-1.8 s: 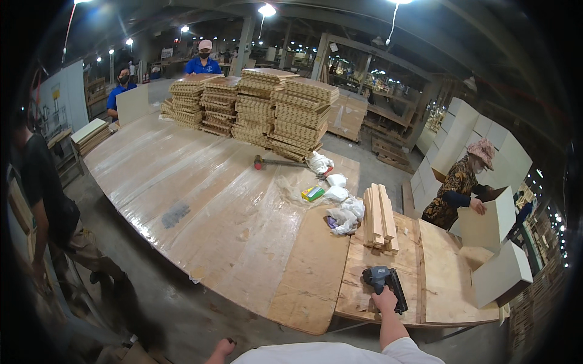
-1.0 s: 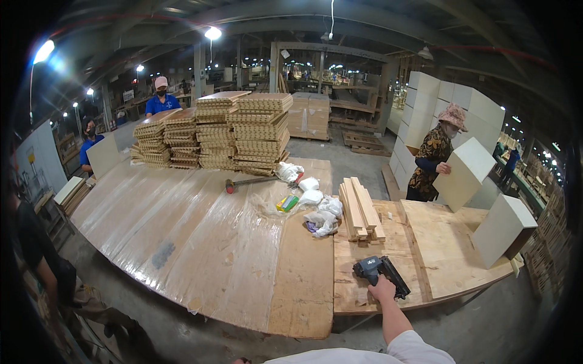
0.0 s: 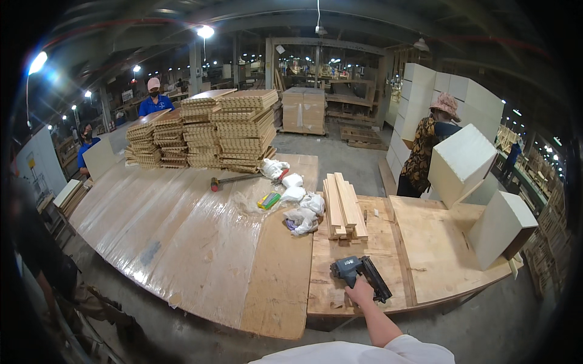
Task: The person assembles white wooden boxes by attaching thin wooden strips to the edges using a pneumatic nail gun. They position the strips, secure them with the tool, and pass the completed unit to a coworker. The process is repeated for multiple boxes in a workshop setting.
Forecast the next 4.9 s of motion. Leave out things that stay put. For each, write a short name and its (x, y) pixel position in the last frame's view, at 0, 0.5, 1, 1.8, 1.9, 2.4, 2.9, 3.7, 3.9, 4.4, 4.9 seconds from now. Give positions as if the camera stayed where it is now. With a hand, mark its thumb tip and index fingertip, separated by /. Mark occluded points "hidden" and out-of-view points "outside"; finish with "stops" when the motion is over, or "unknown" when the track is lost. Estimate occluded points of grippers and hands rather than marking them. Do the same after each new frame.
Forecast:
pneumatic nail gun: (359, 275) (360, 276) (362, 275) (359, 275) (360, 275) (361, 274) (360, 276) (358, 275) (358, 273) (372, 228) (325, 208)
white wooden box: hidden hidden (152, 237) (152, 237) (152, 237) (154, 238) (165, 235) (213, 239) (225, 248) (221, 258) (215, 261)
left hand: (249, 346)/(244, 346) (248, 350)/(243, 349) (246, 357)/(241, 356) (240, 359)/(236, 360) (228, 351)/(228, 354) (129, 290)/(131, 287) (137, 282)/(131, 279) (250, 295)/(243, 291) (241, 323)/(235, 315) (239, 330)/(232, 321) (241, 329)/(231, 316)
right hand: (347, 287)/(359, 280) (347, 287)/(359, 282) (349, 287)/(361, 282) (347, 287)/(359, 282) (348, 287)/(360, 283) (349, 286)/(361, 281) (349, 287)/(363, 276) (349, 290)/(359, 264) (351, 288)/(360, 263) (376, 239)/(368, 225) (327, 193)/(326, 193)

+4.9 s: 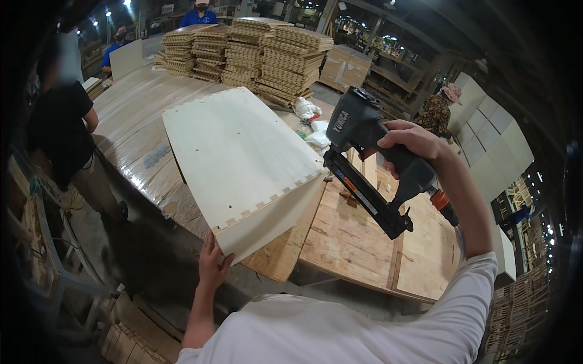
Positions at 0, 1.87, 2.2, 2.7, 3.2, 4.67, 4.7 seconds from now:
pneumatic nail gun: (373, 155) (311, 179) (321, 176) (291, 185) (289, 191) (357, 133) (361, 134)
white wooden box: (244, 171) (200, 200) (200, 200) (200, 200) (200, 200) (233, 173) (238, 168)
left hand: (231, 256)/(226, 239) (229, 275)/(219, 270) (220, 298)/(212, 293) (221, 299)/(216, 296) (214, 304)/(209, 303) (267, 254)/(260, 244) (282, 251)/(276, 239)
right hand: (382, 141)/(377, 141) (324, 182)/(313, 181) (339, 176)/(318, 168) (312, 187)/(294, 182) (315, 206)/(299, 194) (356, 142)/(356, 121) (362, 142)/(360, 123)

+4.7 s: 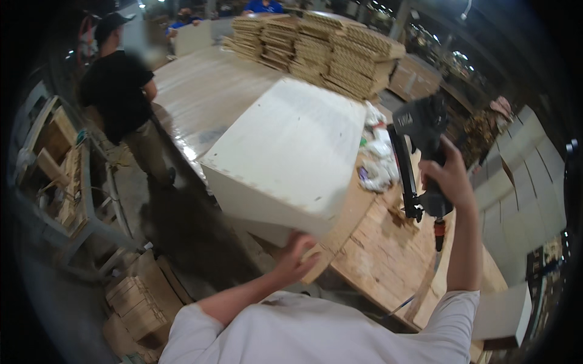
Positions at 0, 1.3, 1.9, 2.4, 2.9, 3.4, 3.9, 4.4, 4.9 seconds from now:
pneumatic nail gun: (420, 153) (437, 202) (411, 194) (382, 186) (329, 179) (442, 246) (399, 279) (399, 268) (401, 271)
white wooden box: (284, 166) (328, 171) (311, 175) (294, 175) (264, 188) (315, 172) (450, 217) (317, 137) (324, 132)
left hand: (314, 254)/(311, 241) (269, 220)/(266, 218) (273, 222)/(266, 221) (267, 232)/(262, 230) (248, 252)/(243, 250) (284, 236)/(281, 223) (315, 254)/(312, 245) (264, 97)/(273, 104) (295, 201)/(291, 196)
right hand: (420, 163)/(421, 141) (447, 206)/(437, 191) (422, 202)/(410, 187) (395, 198)/(380, 180) (335, 187)/(332, 179) (446, 257)/(449, 234) (399, 277)/(403, 271) (397, 266)/(402, 263) (398, 270)/(404, 263)

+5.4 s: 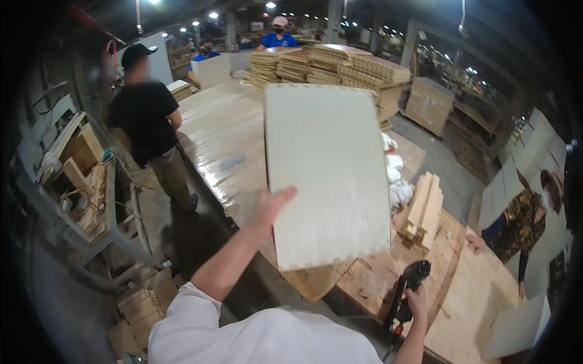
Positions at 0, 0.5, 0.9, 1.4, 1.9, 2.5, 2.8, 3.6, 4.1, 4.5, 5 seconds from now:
pneumatic nail gun: (407, 292) (445, 221) (417, 188) (403, 185) (377, 194) (311, 210) (366, 224) (407, 298) (409, 299) (407, 295) (449, 228)
white wooden box: (326, 175) (309, 187) (303, 188) (301, 187) (303, 189) (294, 186) (302, 190) (259, 193) (285, 183) (285, 183) (324, 192)
left hand: (294, 188)/(295, 189) (276, 171)/(286, 174) (274, 169)/(286, 173) (274, 168)/(287, 172) (276, 166)/(288, 172) (278, 166)/(288, 171) (277, 168)/(289, 173) (301, 195)/(309, 184) (416, 222)/(420, 223) (245, 255)/(232, 237) (286, 259)/(280, 254)
right hand: (405, 290)/(410, 283) (451, 216)/(447, 209) (420, 179)/(420, 177) (412, 181)/(410, 178) (389, 194)/(387, 191) (336, 220)/(337, 213) (388, 240)/(380, 217) (404, 299)/(409, 293) (405, 298)/(411, 293) (407, 292)/(413, 286) (462, 218)/(457, 213)

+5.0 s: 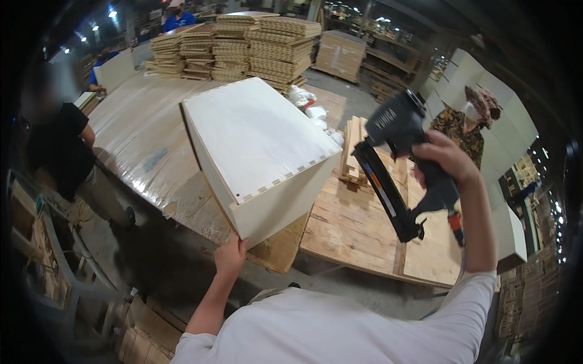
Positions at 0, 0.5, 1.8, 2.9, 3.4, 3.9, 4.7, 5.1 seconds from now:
pneumatic nail gun: (404, 162) (384, 138) (348, 150) (384, 171) (363, 223) (361, 235) stops
white wooden box: (257, 159) (255, 159) (250, 158) (259, 154) (259, 154) (259, 154) (233, 165) (245, 178)
left hand: (243, 239)/(235, 236) (249, 241)/(242, 236) (250, 239)/(243, 238) (232, 265)/(227, 266) (221, 231)/(220, 231) (182, 158)/(187, 163) (155, 202)/(154, 200) (165, 192)/(151, 190)
right hand: (414, 150)/(406, 147) (379, 121)/(379, 124) (348, 144)/(341, 143) (386, 174)/(379, 165) (361, 231)/(368, 218) (329, 235)/(338, 215) (301, 217)/(307, 202) (316, 148)/(304, 149)

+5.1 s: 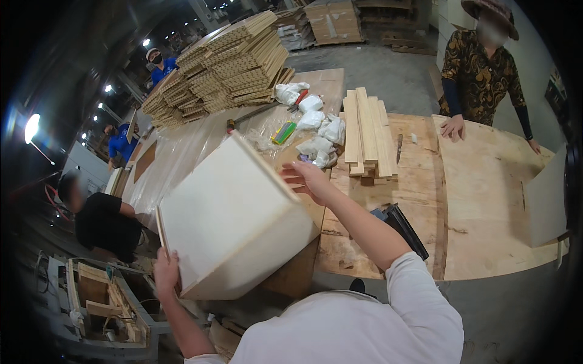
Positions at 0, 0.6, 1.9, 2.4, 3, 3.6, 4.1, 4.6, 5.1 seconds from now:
white wooden box: (232, 221) (229, 212) (183, 238) (180, 238) (183, 236) (198, 235) (205, 229) (209, 226) (223, 216)
small white plastic glue bag: (319, 158) (324, 156) (181, 260) (186, 269) (190, 271) (244, 208) (278, 170) (281, 153) (326, 154)
left hand: (172, 253)/(164, 252) (191, 277)/(185, 270) (198, 278)/(183, 270) (205, 280)/(185, 273) (206, 280)/(185, 273) (204, 283)/(185, 276) (202, 284)/(184, 276) (201, 286)/(184, 278) (193, 288)/(182, 283)
right hand: (296, 163)/(288, 165) (327, 155)/(328, 156) (179, 263)/(186, 258) (183, 272)/(186, 266) (185, 270)/(190, 262) (234, 211)/(243, 204) (264, 177)/(274, 170) (279, 162)/(280, 154) (325, 150)/(329, 144)

